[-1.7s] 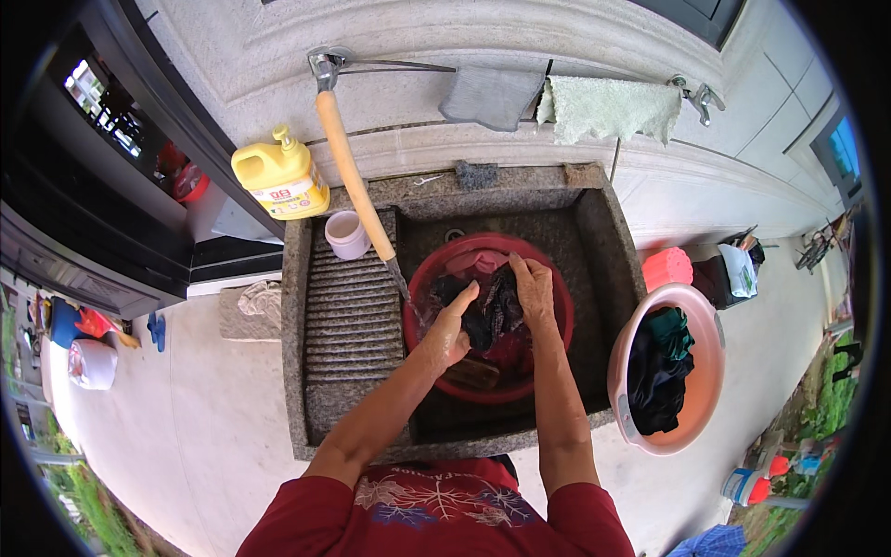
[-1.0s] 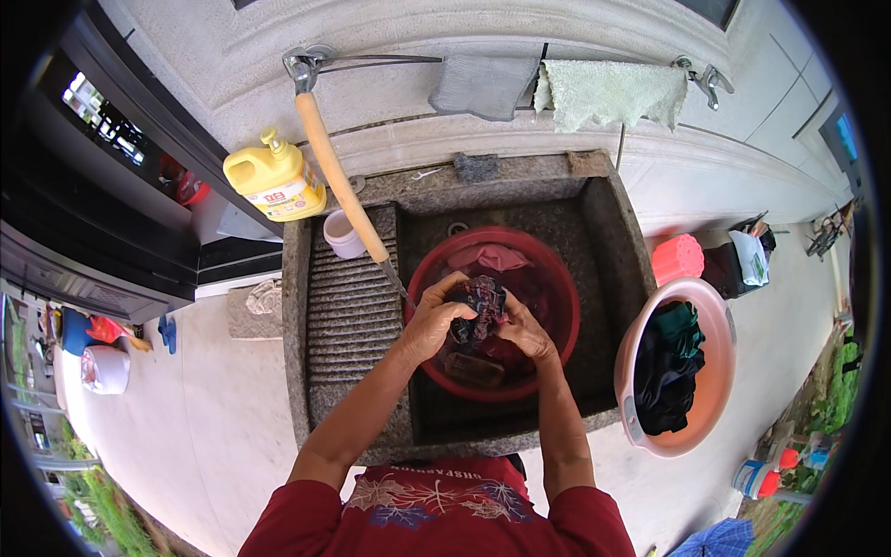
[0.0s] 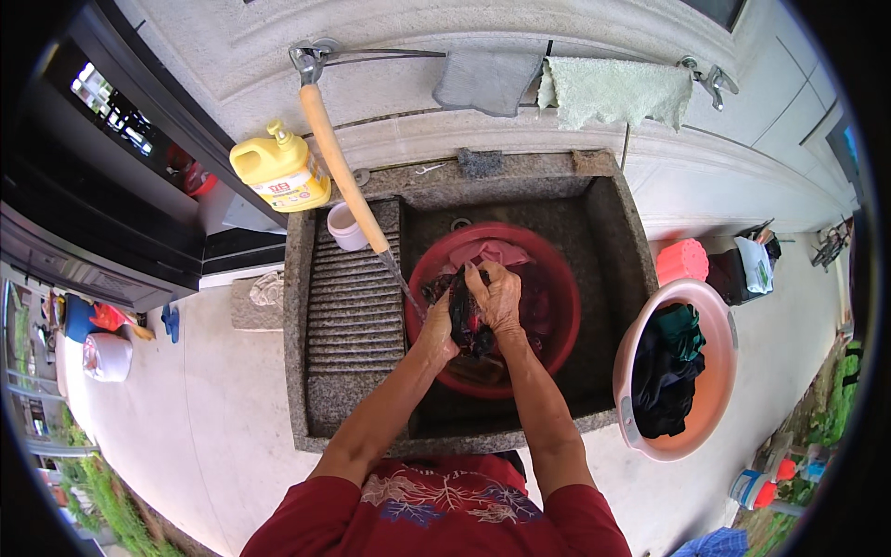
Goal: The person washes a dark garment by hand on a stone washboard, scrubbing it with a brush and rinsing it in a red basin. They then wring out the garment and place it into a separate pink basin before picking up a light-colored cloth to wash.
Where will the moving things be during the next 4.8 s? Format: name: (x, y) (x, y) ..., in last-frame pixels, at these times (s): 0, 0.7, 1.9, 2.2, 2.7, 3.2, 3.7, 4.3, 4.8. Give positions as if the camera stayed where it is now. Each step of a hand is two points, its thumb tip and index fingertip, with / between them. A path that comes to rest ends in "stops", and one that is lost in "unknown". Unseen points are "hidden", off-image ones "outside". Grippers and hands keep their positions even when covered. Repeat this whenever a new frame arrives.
dark patterned garment: (469, 313) (489, 291) (464, 307) (445, 312) (479, 305) (489, 295) (462, 283) (459, 303) (475, 306)
left hand: (451, 284)/(466, 282) (475, 320)/(454, 286) (464, 288)/(477, 282) (451, 294)/(467, 290) (458, 285)/(466, 290) (448, 329)/(452, 335) (437, 299)/(461, 317) (440, 293)/(455, 288) (445, 296)/(444, 294)
right hand: (460, 272)/(471, 283) (505, 296)/(519, 276) (461, 264)/(471, 270) (437, 291)/(451, 293) (499, 281)/(508, 276) (467, 317)/(463, 280) (472, 293)/(472, 287) (461, 277)/(480, 284) (500, 327)/(500, 283)

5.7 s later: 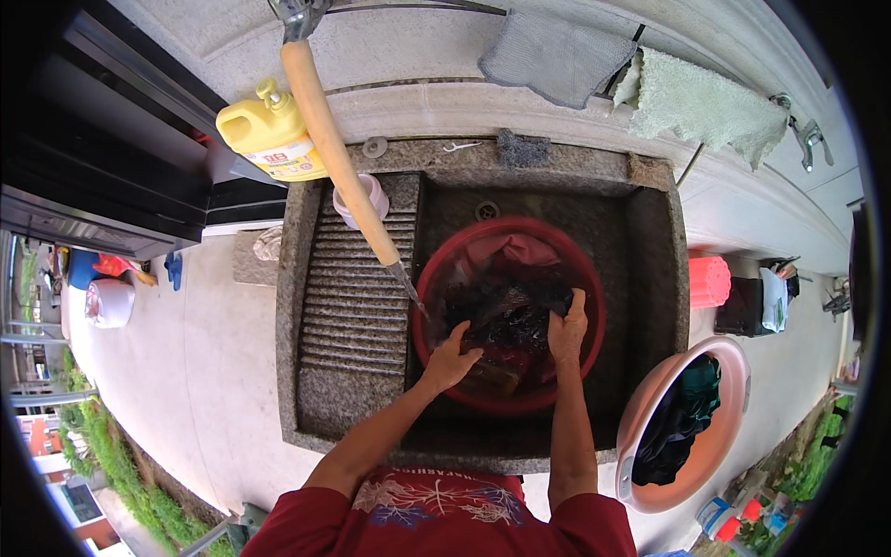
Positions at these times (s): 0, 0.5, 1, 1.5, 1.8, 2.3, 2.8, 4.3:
dark patterned garment: (510, 315) (498, 310) (524, 323) (499, 301) (498, 307) (574, 336) (548, 389) (525, 354)
left hand: (479, 355)/(465, 325) (381, 108)/(290, 60) (271, 92)/(250, 82) (468, 365)/(469, 355) (468, 373)/(467, 361) (490, 361)/(496, 356) (524, 290)/(565, 317) (530, 362)/(535, 356)
right hand: (549, 311)/(559, 294) (523, 321)/(531, 303) (546, 345)/(545, 319) (516, 323)/(529, 299) (536, 315)/(537, 290) (650, 338)/(659, 283) (545, 458)/(537, 424) (547, 336)/(536, 298)

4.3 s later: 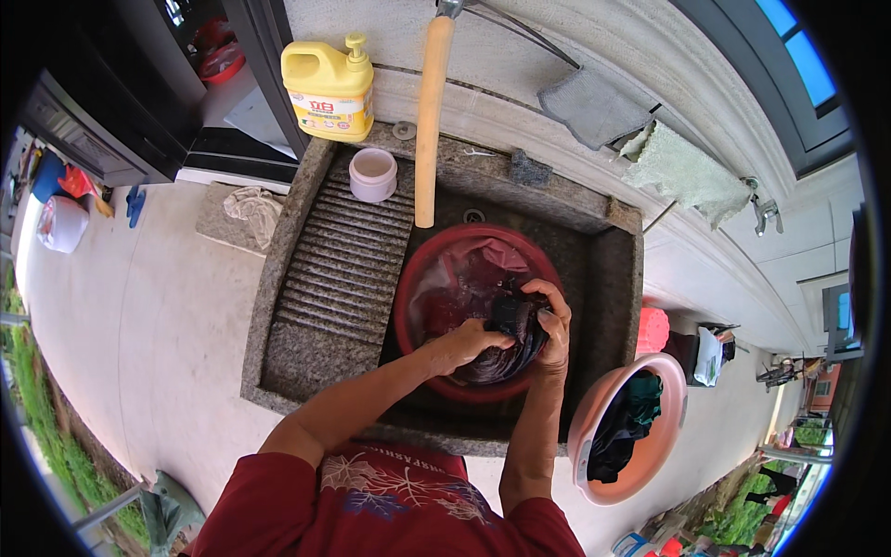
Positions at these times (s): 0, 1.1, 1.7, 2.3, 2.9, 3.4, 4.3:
dark patterned garment: (510, 334) (507, 336) (502, 333) (494, 332) (479, 321) (486, 314) (486, 322)
left hand: (512, 342)/(512, 341) (493, 354)/(487, 321) (494, 347)/(490, 317) (484, 356)/(480, 322) (457, 300)/(483, 317) (480, 335)/(500, 270) (477, 379)/(487, 381)
right hand: (535, 317)/(529, 286) (497, 312)/(500, 302) (528, 297)/(531, 294) (512, 300)/(517, 299) (501, 307)/(511, 303) (533, 297)/(537, 298) (484, 292)/(481, 286)

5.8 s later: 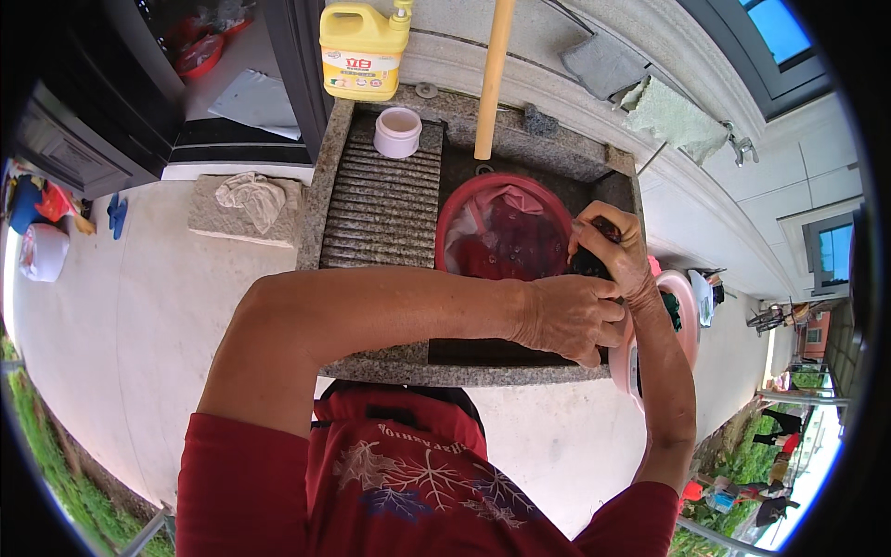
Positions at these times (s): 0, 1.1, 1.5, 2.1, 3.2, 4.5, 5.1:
dark patterned garment: (592, 260) (582, 255) (580, 275) (700, 339) (654, 340) stops
left hand: (575, 345)/(566, 342) (572, 211)/(562, 192) (596, 224)/(595, 222) (562, 261)/(558, 254) (468, 320)/(483, 295) (467, 245)/(460, 248) (468, 273)/(452, 261)
right hand: (572, 226)/(578, 236) (639, 261)/(620, 246) (545, 321)/(610, 255) (693, 362)/(712, 339) (492, 285)/(494, 275) (484, 271)/(495, 255) (500, 289)/(509, 274)

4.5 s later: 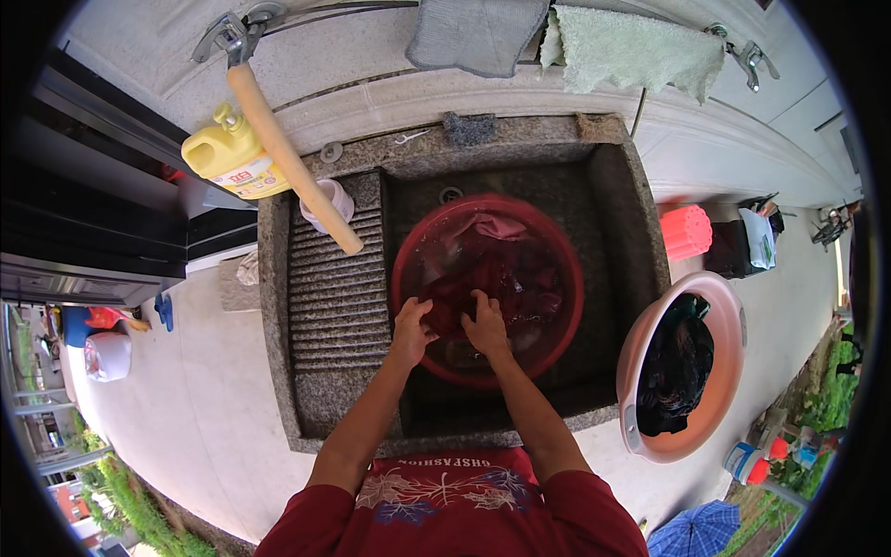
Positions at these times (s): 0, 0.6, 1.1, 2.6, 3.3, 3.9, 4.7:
white and pink shirt: (479, 230) (479, 230) (479, 230) (479, 230) (479, 230) (479, 230) (441, 331)
dark red garment: (459, 295) (471, 300) (482, 309) (469, 343) (505, 316) (497, 305) (511, 316)
left hand: (430, 300)/(425, 304) (447, 322)/(430, 312) (454, 312)/(444, 297) (408, 342)/(410, 326) (454, 306)/(453, 281) (456, 306)/(443, 284) (419, 359)/(424, 356)
right hand: (469, 311)/(477, 291) (499, 321)/(506, 302) (508, 328)/(513, 319) (527, 356)/(526, 344) (549, 316)/(556, 290) (493, 291)/(502, 279) (449, 304)/(442, 285)

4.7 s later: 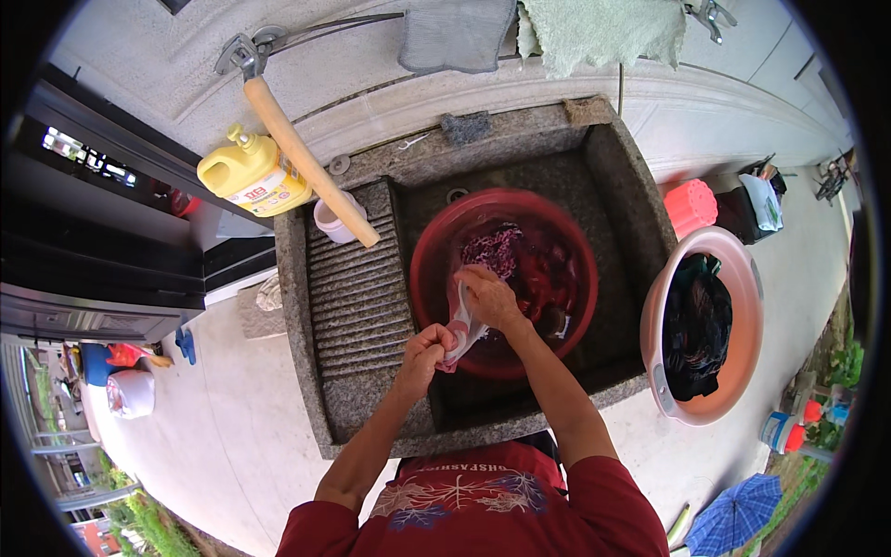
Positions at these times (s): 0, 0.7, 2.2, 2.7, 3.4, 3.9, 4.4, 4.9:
white and pink shirt: (461, 323) (423, 333) (484, 285) (454, 335) (267, 315) (346, 357) (360, 354) (366, 347)
left hand: (442, 352)/(447, 348) (360, 351)/(336, 325) (392, 256)/(395, 230) (396, 331)/(396, 315) (217, 344)/(205, 325) (382, 434)/(370, 426) (382, 362)/(354, 341) (360, 362)/(341, 348)
right hand: (466, 299)/(457, 282) (520, 266)/(511, 259) (579, 239)/(587, 227) (527, 318)/(525, 306) (340, 312)/(327, 299) (412, 421)/(399, 414) (363, 275)/(361, 254) (377, 268)/(377, 246)

